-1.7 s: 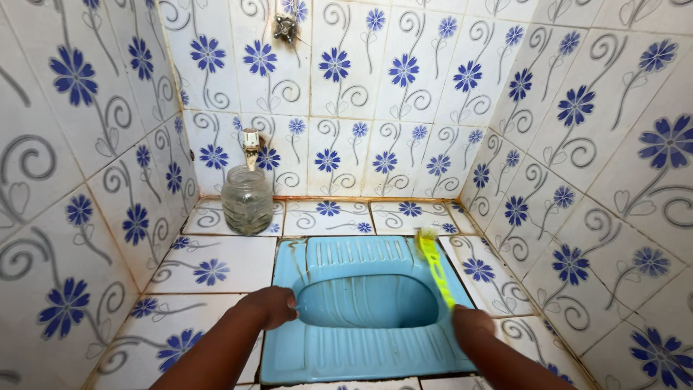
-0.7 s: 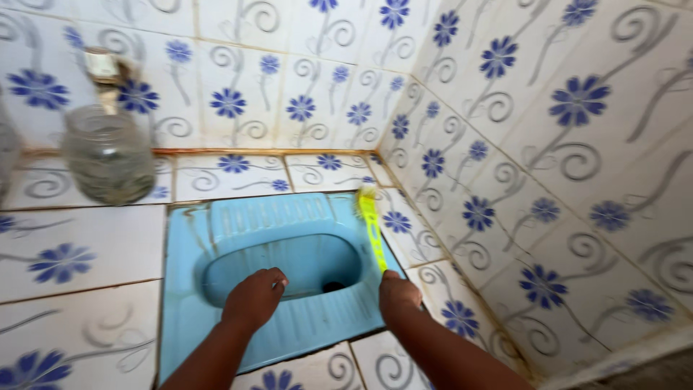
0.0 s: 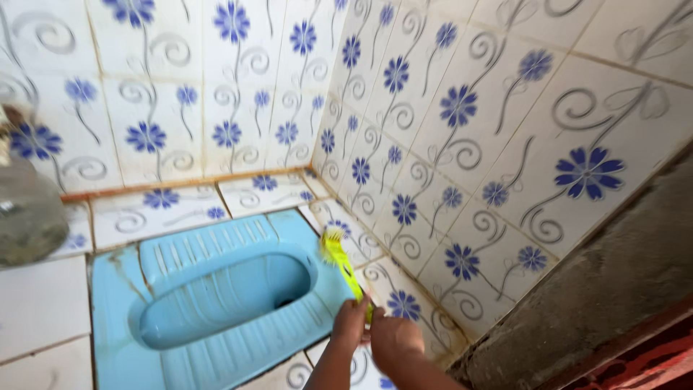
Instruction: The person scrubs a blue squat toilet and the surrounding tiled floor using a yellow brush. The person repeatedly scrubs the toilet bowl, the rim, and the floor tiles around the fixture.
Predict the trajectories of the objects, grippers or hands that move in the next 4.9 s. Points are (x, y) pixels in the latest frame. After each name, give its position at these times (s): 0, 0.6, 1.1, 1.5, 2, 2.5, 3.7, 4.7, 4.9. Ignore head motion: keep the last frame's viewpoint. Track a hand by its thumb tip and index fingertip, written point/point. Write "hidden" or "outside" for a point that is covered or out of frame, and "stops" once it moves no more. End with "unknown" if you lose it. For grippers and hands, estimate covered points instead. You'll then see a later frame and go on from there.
yellow toilet brush: (350, 276) (369, 324) (308, 301) (334, 326) (316, 332) (299, 327) (293, 324) (292, 311) (304, 313)
left hand: (368, 293)/(365, 304) (346, 350)/(342, 355) (297, 331)/(290, 335) (304, 347)/(296, 355) (291, 368)/(279, 368) (274, 372)/(267, 365) (274, 360)/(257, 363) (298, 324)/(298, 339) (309, 313)/(312, 329)
right hand: (379, 341)/(384, 314) (359, 373)/(374, 366) (396, 367)/(393, 361) (387, 358)/(387, 350) (369, 363)/(369, 352) (369, 375)/(371, 365) (378, 386)/(378, 383) (315, 347)/(310, 377) (319, 340)/(309, 368)

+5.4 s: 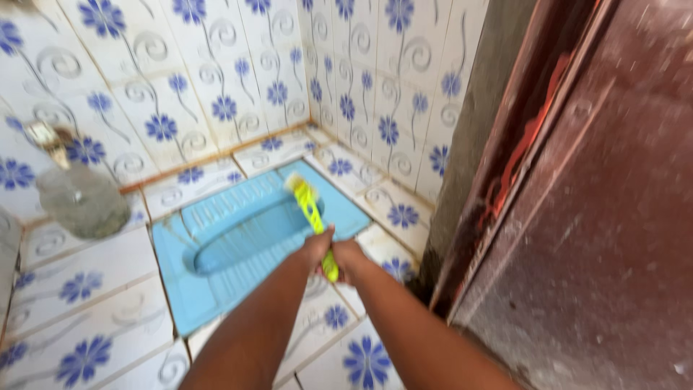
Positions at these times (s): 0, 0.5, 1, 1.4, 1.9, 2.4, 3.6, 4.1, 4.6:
yellow toilet brush: (317, 225) (334, 218) (360, 233) (340, 241) (361, 245) (355, 246) (322, 282) (307, 282) (323, 280)
left hand: (330, 226)/(336, 246) (342, 218)/(349, 240) (363, 241)/(363, 251) (352, 248)/(349, 256) (351, 250)/(349, 258) (349, 250)/(347, 260) (297, 287)/(275, 306) (269, 289)/(240, 304) (307, 281)/(288, 290)
right hand: (327, 243)/(320, 254) (340, 231)/(336, 245) (362, 257)/(360, 268) (359, 264)/(357, 276) (376, 272)/(378, 284) (368, 277)/(374, 284) (338, 266)/(340, 256) (338, 269)/(340, 261) (337, 269)/(339, 263)

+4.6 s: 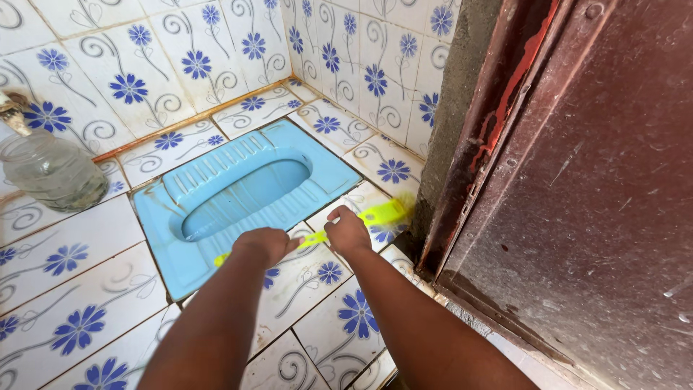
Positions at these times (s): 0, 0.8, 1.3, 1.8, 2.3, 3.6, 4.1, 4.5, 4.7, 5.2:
yellow toilet brush: (314, 238) (282, 213) (293, 217) (277, 211) (274, 206) (279, 199) (277, 197) (322, 220) (294, 198) (274, 205)
left hand: (298, 240)/(279, 251) (271, 229)/(261, 230) (286, 228)/(274, 234) (271, 227)/(258, 229) (268, 220)/(257, 223) (280, 211)/(264, 217) (274, 209)/(260, 212) (314, 230)/(292, 235) (295, 206)/(281, 213) (264, 228)/(261, 225)

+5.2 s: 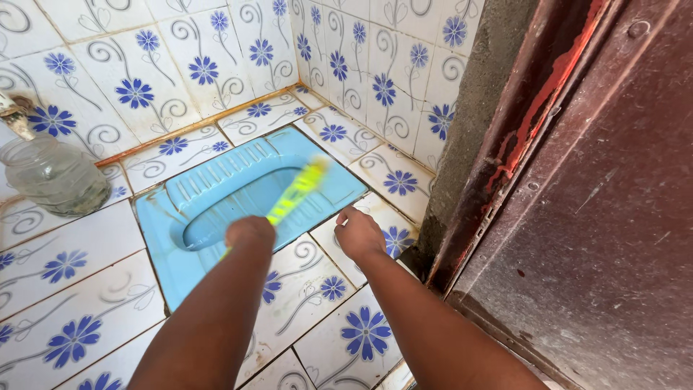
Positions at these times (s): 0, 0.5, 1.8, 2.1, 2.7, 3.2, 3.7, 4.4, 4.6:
yellow toilet brush: (277, 212) (319, 235) (330, 217) (338, 222) (328, 216) (331, 212) (328, 211) (333, 204) (326, 210)
left hand: (267, 235)/(264, 232) (306, 248)/(292, 247) (315, 228)/(300, 232) (324, 234)/(308, 239) (321, 230)/(306, 237) (323, 229)/(309, 232) (316, 224)/(301, 230) (329, 224)/(319, 229) (325, 221)/(311, 230)

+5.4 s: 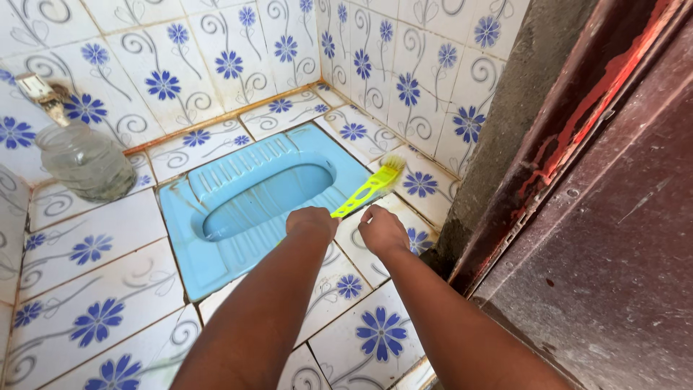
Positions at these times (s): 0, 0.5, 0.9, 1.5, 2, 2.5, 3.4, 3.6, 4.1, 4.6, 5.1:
yellow toilet brush: (344, 209) (331, 204) (349, 209) (340, 202) (340, 206) (344, 208) (346, 204) (339, 203) (334, 200) (338, 206) (348, 201)
left hand: (335, 217)/(319, 223) (331, 219)/(316, 225) (343, 218)/(328, 223) (338, 215)/(325, 224) (332, 217)/(315, 225) (338, 217)/(321, 225) (334, 219)/(320, 221) (325, 228)/(321, 222) (325, 235)/(325, 223) (327, 218)/(313, 222) (335, 229)/(328, 223)

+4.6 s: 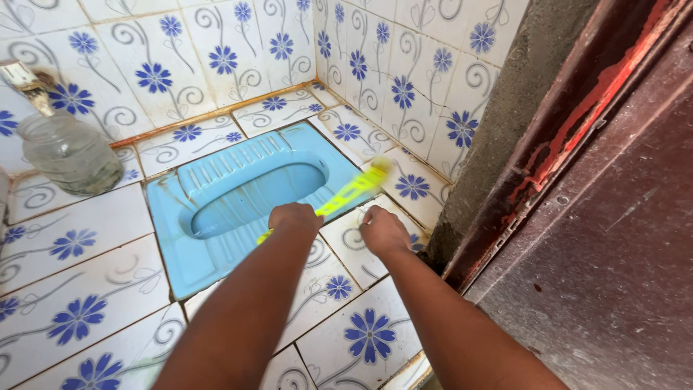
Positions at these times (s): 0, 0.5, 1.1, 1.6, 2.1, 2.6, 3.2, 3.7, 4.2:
yellow toilet brush: (330, 206) (340, 201) (336, 200) (332, 200) (329, 197) (347, 213) (331, 205) (328, 201) (354, 214)
left hand: (319, 217)/(305, 221) (326, 228)/(319, 222) (330, 215)/(316, 219) (321, 217)/(306, 219) (326, 214)/(310, 221) (335, 222)/(315, 227) (324, 221)/(313, 224) (328, 220)/(314, 224) (341, 225)/(323, 228)
right hand: (365, 227)/(367, 223) (364, 226)/(367, 222) (364, 221)/(369, 218) (367, 223)/(371, 219) (371, 225)/(372, 224) (370, 212)/(371, 211) (377, 218)/(378, 217) stops

